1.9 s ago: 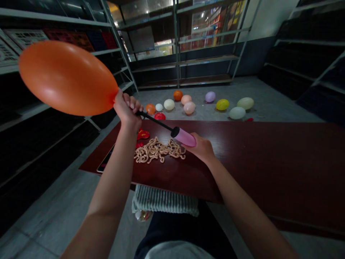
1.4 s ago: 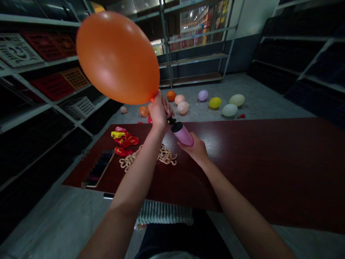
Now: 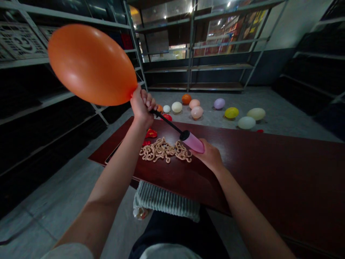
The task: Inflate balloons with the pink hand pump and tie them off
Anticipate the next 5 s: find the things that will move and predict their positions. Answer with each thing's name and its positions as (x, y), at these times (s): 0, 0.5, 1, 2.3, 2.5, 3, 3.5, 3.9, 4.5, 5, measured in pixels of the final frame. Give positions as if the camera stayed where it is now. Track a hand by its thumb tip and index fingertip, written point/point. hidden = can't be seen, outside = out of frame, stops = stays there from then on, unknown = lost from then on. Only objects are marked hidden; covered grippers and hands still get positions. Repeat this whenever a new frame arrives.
orange balloon with bear print: (92, 65) (168, 58) (139, 97) (177, 49) (168, 78) (126, 110) (90, 85) (135, 60) (146, 95) (110, 113)
pink hand pump: (189, 139) (202, 135) (190, 140) (205, 136) (204, 137) (189, 143) (186, 142) (198, 138) (195, 139) (187, 144)
left hand: (138, 82)/(142, 100) (192, 85)/(192, 104) (169, 109)/(169, 118) (199, 87)/(198, 107) (196, 97)/(197, 113) (155, 113)/(156, 122) (132, 95)/(137, 112) (165, 82)/(170, 99) (173, 108)/(174, 118) (143, 115)/(142, 122)
right hand: (191, 150)/(196, 142) (196, 144)/(202, 142) (192, 150)/(196, 143) (198, 144)/(204, 143) (198, 144)/(204, 142) (193, 151)/(199, 145) (192, 152)/(198, 144) (197, 148)/(204, 143) (196, 147)/(203, 142) (194, 152)/(199, 144)

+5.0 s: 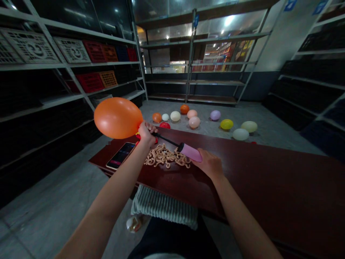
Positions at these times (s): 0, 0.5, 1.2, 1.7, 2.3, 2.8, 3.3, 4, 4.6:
orange balloon with bear print: (118, 118) (113, 90) (159, 105) (130, 123) (111, 89) (166, 75) (151, 105) (109, 112) (156, 80)
pink hand pump: (187, 150) (192, 148) (198, 146) (188, 150) (191, 148) (202, 144) (194, 147) (185, 151) (203, 143)
left hand: (148, 121)/(146, 128) (147, 99)/(151, 114) (182, 116)/(183, 126) (158, 127)/(155, 131) (150, 103)/(150, 114) (190, 100)/(191, 114) (176, 118)/(177, 128) (140, 115)/(140, 124) (179, 93)/(182, 108)
right hand: (193, 158)/(197, 151) (194, 158)/(198, 152) (197, 153)/(203, 149) (193, 158)/(198, 152) (193, 157)/(198, 152) (198, 153)/(204, 149) (194, 156)/(200, 149) (191, 159)/(195, 150) (200, 151)/(207, 147)

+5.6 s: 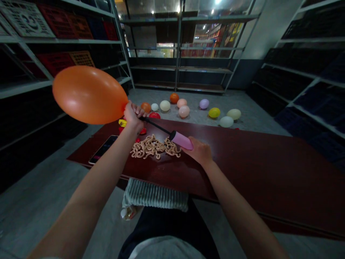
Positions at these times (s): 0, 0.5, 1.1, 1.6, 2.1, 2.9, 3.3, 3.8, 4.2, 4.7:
orange balloon with bear print: (90, 95) (89, 41) (153, 85) (121, 103) (73, 79) (166, 64) (130, 95) (92, 103) (82, 64) (159, 72)
pink hand pump: (178, 139) (188, 130) (196, 131) (182, 137) (180, 137) (196, 131) (186, 135) (180, 139) (186, 135) (200, 130)
left hand: (132, 99)/(133, 110) (146, 68)/(153, 89) (181, 97)/(183, 111) (153, 110)/(155, 120) (127, 90)/(131, 104) (188, 93)/(188, 107) (163, 105)/(166, 118) (133, 105)/(136, 117) (136, 84)/(140, 101) (181, 93)/(184, 108)
right hand: (182, 147)/(188, 141) (186, 139)/(192, 135) (193, 137)/(200, 135) (184, 144)/(191, 139) (183, 146)/(189, 139) (192, 138)/(198, 136) (187, 142)/(193, 138) (185, 146)/(191, 140) (187, 144)/(194, 138) (196, 137)/(204, 134)

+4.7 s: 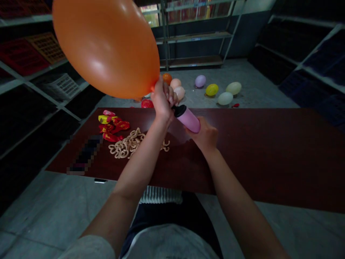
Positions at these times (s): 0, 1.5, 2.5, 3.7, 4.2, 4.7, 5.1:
orange balloon with bear print: (107, 43) outside (70, 97) (97, 39) (96, 95) (63, 104) outside
pink hand pump: (187, 119) (178, 122) (174, 127) (187, 118) (177, 125) (170, 130) (172, 127)
left hand: (153, 72)/(162, 94) (105, 49)/(115, 78) (127, 99)/(130, 111) (151, 72)/(158, 91) (144, 97)/(148, 110) (113, 101)/(115, 113) (91, 70)/(103, 92)
right hand: (185, 126)/(194, 120) (180, 131)/(187, 124) (180, 133)/(186, 125) (186, 128)/(194, 122) (180, 133)/(186, 125) (178, 137)/(183, 128) (178, 134)/(185, 125)

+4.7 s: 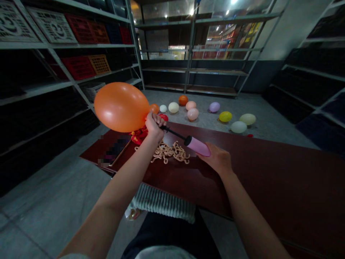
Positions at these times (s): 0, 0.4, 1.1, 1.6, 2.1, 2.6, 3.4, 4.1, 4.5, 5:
orange balloon with bear print: (122, 107) (108, 73) (164, 77) (127, 111) (90, 103) (136, 70) (138, 103) (93, 81) (156, 44) (155, 87)
pink hand pump: (194, 144) (199, 141) (207, 138) (193, 144) (190, 145) (206, 138) (195, 142) (194, 144) (209, 137) (203, 141)
left hand: (153, 111)/(154, 120) (151, 89)/(154, 104) (191, 104)/(192, 118) (161, 116)/(163, 126) (137, 107)/(138, 117) (166, 80)/(171, 96) (171, 114)/(173, 123) (144, 95)/(147, 110) (192, 77)/(191, 97) (186, 106)/(187, 118)
right hand: (198, 153)/(204, 145) (198, 150)/(205, 143) (202, 146)/(208, 142) (195, 152)/(201, 143) (192, 154)/(198, 144) (200, 148)/(207, 139) (195, 151)/(201, 144) (195, 153)/(200, 144) (200, 148)/(206, 144) (198, 149)/(205, 143)

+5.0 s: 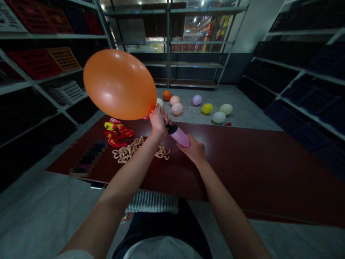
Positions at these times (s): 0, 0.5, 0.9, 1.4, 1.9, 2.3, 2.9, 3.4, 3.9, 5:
orange balloon with bear print: (120, 85) (56, 117) outside (140, 60) (121, 119) (69, 107) (186, 95) (177, 101) (170, 102) (182, 98)
pink hand pump: (179, 136) (167, 144) (172, 139) (186, 135) (189, 152) (186, 154) (175, 157) stops
left hand: (159, 102)/(161, 115) (116, 114)/(118, 125) (114, 81)/(119, 103) (171, 95)/(173, 111) (156, 121)/(159, 133) (125, 114)/(128, 129) (167, 130)/(164, 130) (170, 136)/(165, 139) (173, 137)/(174, 137) (163, 134)/(164, 134)
right hand: (178, 144)/(184, 137) (173, 150)/(178, 142) (176, 148)/(182, 140) (182, 141)/(189, 137) (170, 144)/(172, 138) (170, 152)/(170, 148) (171, 135)/(163, 127) (172, 137)/(170, 131) (173, 132)/(172, 134) (180, 124)/(180, 126)

